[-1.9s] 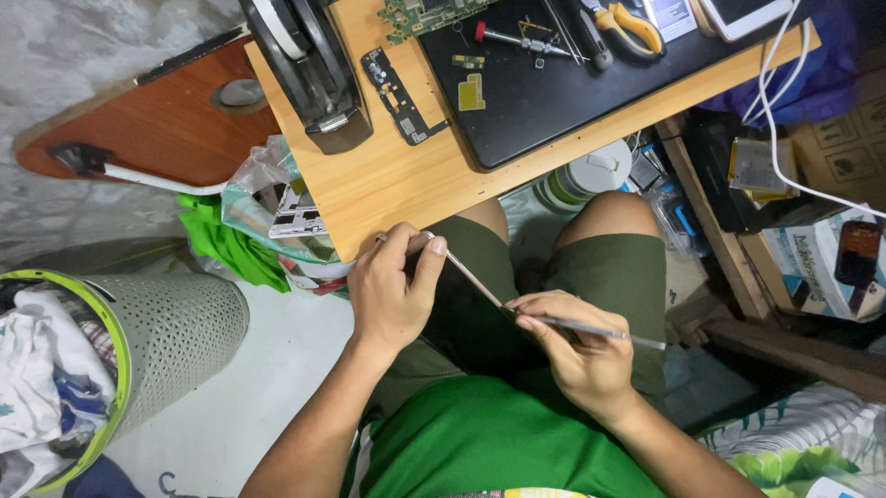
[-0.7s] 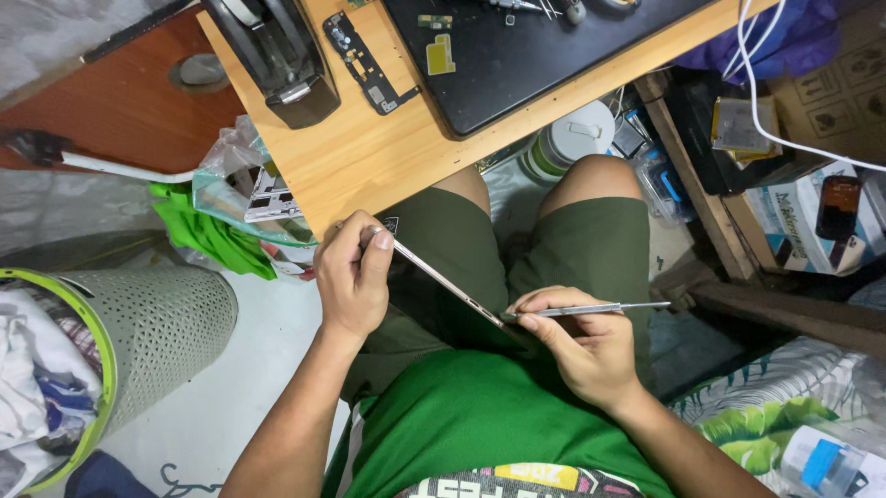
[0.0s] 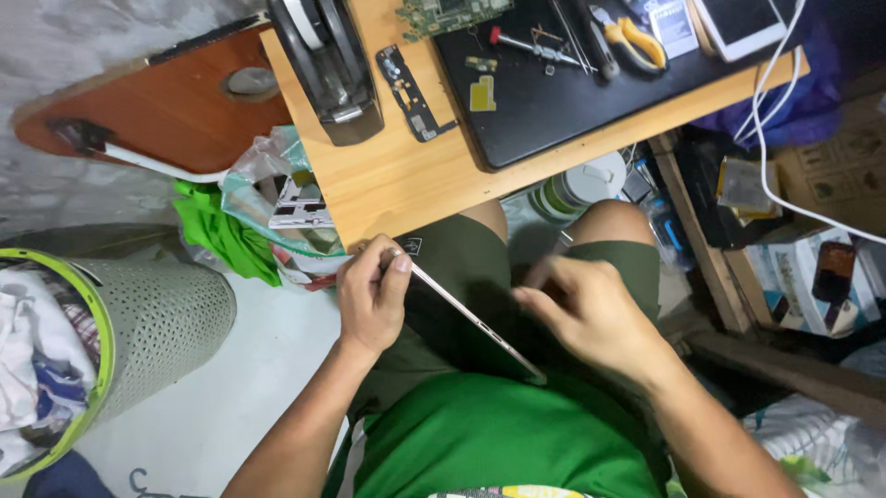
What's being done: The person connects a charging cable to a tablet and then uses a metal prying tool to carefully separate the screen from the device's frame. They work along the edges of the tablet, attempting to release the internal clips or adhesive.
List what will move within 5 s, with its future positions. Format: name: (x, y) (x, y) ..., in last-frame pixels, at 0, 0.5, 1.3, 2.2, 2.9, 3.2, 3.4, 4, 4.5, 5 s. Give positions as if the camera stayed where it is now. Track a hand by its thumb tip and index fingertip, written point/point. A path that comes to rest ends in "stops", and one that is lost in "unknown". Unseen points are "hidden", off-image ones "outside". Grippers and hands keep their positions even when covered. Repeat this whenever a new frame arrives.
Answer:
silver metal prying tool: (547, 266) (393, 151) (390, 136) stops
red-capped precision screwdriver: (537, 50) (537, 50) (520, 43) (603, 178) (565, 344) (563, 340) (561, 342) (524, 343) (536, 337) (541, 334)
right hand: (524, 297)/(540, 297) (412, 192)/(422, 179) (521, 50)/(529, 41) (572, 189)/(623, 142) (549, 351)/(599, 307) (547, 349)/(597, 306) (535, 352)/(564, 314) (540, 356)/(544, 340) (563, 360)/(527, 327) (540, 359)/(529, 317)

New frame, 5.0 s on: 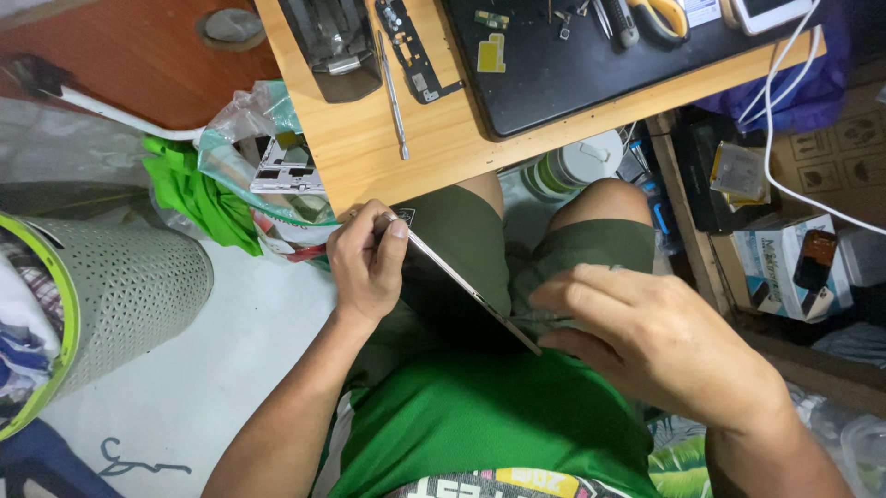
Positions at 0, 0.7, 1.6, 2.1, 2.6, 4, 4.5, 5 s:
red-capped precision screwdriver: (551, 318) (557, 325) (577, 112) (561, 64) (562, 52) (470, 38) (609, 231) (566, 315)
right hand: (550, 344)/(541, 299) (565, 345)/(568, 316) (584, 133)/(590, 120) (563, 58)/(558, 49) (557, 41)/(553, 28) (391, 8)/outside (587, 225)/(573, 200) (547, 329)/(540, 307)

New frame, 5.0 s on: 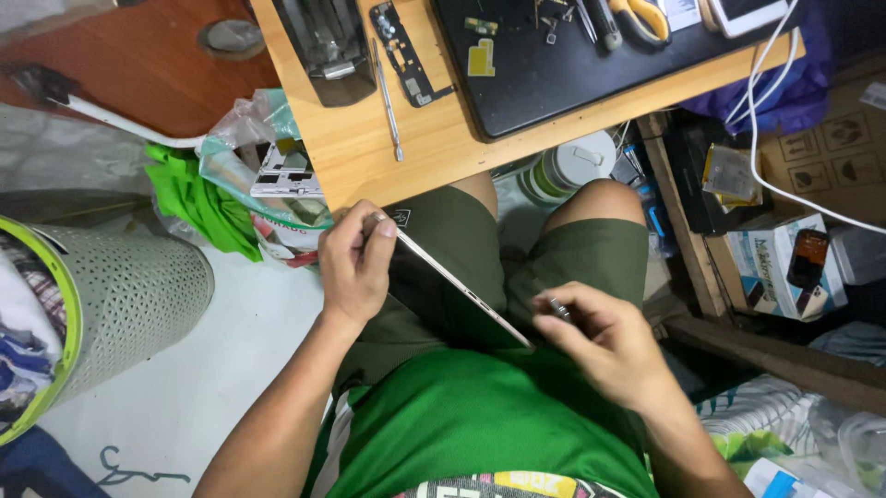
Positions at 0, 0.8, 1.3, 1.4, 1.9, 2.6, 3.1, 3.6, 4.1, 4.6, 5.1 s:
thin rose-gold tablet: (451, 285) (458, 302) (466, 287) (472, 288) (484, 296) (482, 307) (488, 300) (485, 304) (463, 294) (457, 292) (455, 295)
silver metal prying tool: (386, 101) (386, 101) (386, 101) (386, 101) (386, 101) (386, 101) (386, 101) (386, 101) (386, 101) (384, 95) (459, 160)
red-capped precision screwdriver: (562, 311) (517, 307) (511, 302) (513, 302) (521, 309) (526, 309) (532, 305) (532, 248) (431, 76) (438, 72) (438, 72)
left hand: (389, 218)/(381, 230) (393, 237)/(388, 246) (409, 227)/(411, 241) (417, 227)/(418, 242) (444, 232)/(434, 247) (437, 238)/(430, 253) (447, 231)/(438, 249) (435, 230)/(429, 245) (395, 224)/(397, 244) (383, 225)/(392, 245) (377, 225)/(384, 244)
right hand: (544, 325)/(536, 303) (493, 328)/(486, 322) (495, 311)/(484, 296) (497, 312)/(488, 294) (506, 321)/(494, 306) (504, 327)/(487, 315) (507, 321)/(493, 310) (513, 273)/(498, 249) (427, 83)/(435, 75) (384, 113)/(405, 107) (445, 157)/(455, 150)

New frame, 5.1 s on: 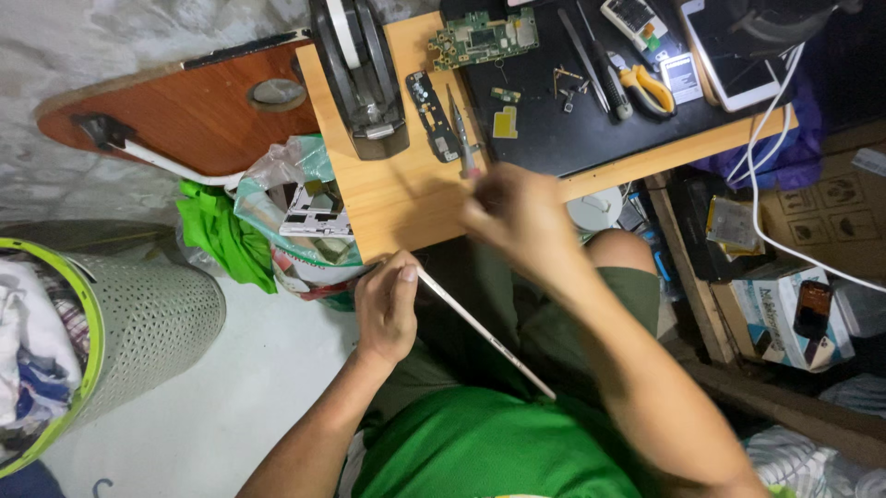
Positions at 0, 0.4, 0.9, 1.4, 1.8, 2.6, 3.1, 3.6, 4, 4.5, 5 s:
thin rose-gold tablet: (479, 331) (501, 322) (508, 329) (509, 324) (510, 323) (517, 328) (522, 327) (516, 333) (515, 337) (522, 333) (518, 323)
silver metal prying tool: (485, 208) (628, 328) (601, 355) (600, 372) (585, 393) (585, 408) (580, 399) (604, 345) (594, 333) (602, 343) (599, 318)
left hand: (411, 264)/(414, 281) (449, 257)/(442, 272) (459, 253)/(447, 272) (463, 253)/(452, 272) (464, 253)/(451, 273) (477, 258)/(464, 278) (480, 260)/(465, 278) (475, 267)/(463, 284) (477, 266)/(462, 282) (486, 260)/(471, 276) (472, 249)/(465, 267)
right hand: (472, 204)/(480, 198) (584, 334)/(588, 320) (550, 353)/(559, 342) (546, 355)/(555, 350) (538, 348)/(544, 349) (541, 354)/(547, 355) (540, 348)/(545, 348) (548, 351)/(552, 346) (545, 342)/(549, 339) (544, 341)/(550, 337) (537, 321)/(545, 315)

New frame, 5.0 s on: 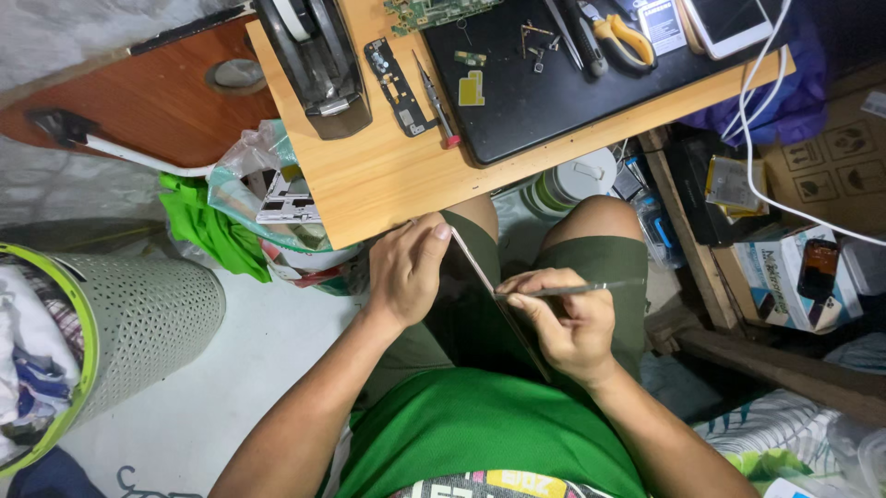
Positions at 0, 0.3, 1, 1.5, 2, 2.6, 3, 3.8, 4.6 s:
silver metal prying tool: (570, 289) (562, 281) (577, 273) (579, 284) (551, 328) (567, 279) (554, 337) (568, 266) (534, 315)
left hand: (441, 224)/(439, 244) (445, 225)/(439, 243) (477, 257)/(464, 219) (507, 314)/(460, 206) (505, 307)/(447, 222) (505, 308)/(452, 227) (503, 307)/(453, 227) (504, 300)/(460, 226) (504, 291)/(455, 224)
right hand: (515, 296)/(521, 289) (510, 287)/(516, 284) (532, 287)/(538, 278) (528, 295)/(535, 285) (508, 307)/(512, 302) (521, 294)/(527, 286) (507, 298)/(513, 299) (518, 281)/(528, 269) (505, 286)/(503, 282)

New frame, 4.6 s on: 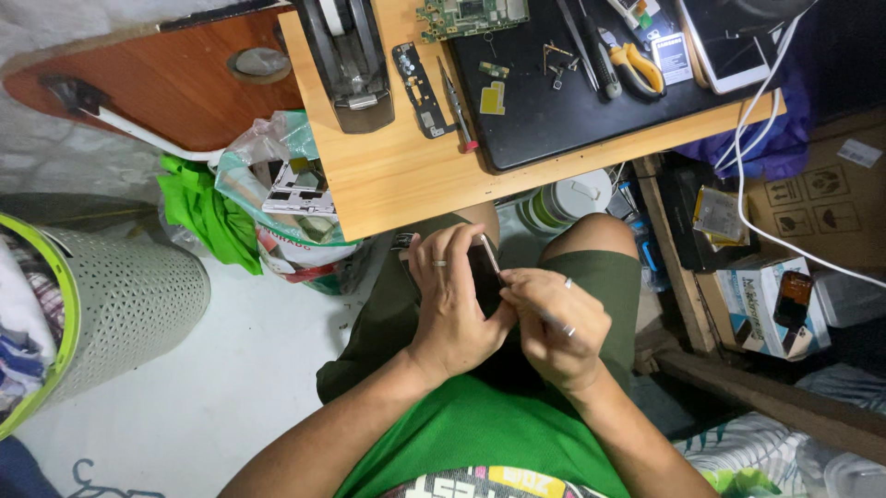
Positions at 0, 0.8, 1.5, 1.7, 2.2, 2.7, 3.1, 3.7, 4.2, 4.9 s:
silver metal prying tool: (548, 315) (578, 260) (576, 275) (579, 282) (579, 308) (562, 312) (577, 273) (579, 297) (573, 311) (579, 247)
left hand: (517, 292)/(477, 223) (509, 306)/(481, 224) (517, 289)/(486, 230) (516, 286)/(483, 227) (517, 288)/(484, 230) (513, 286)/(484, 233) (510, 287)/(488, 234) (513, 285)/(496, 237) stops
right hand: (521, 286)/(520, 282) (530, 277)/(537, 267) (525, 287)/(533, 278) (524, 289)/(532, 281) (519, 292)/(530, 286) (524, 291)/(527, 288) (527, 281)/(534, 273) (520, 282)/(532, 278) (520, 278)/(528, 276) (527, 265)/(534, 252)

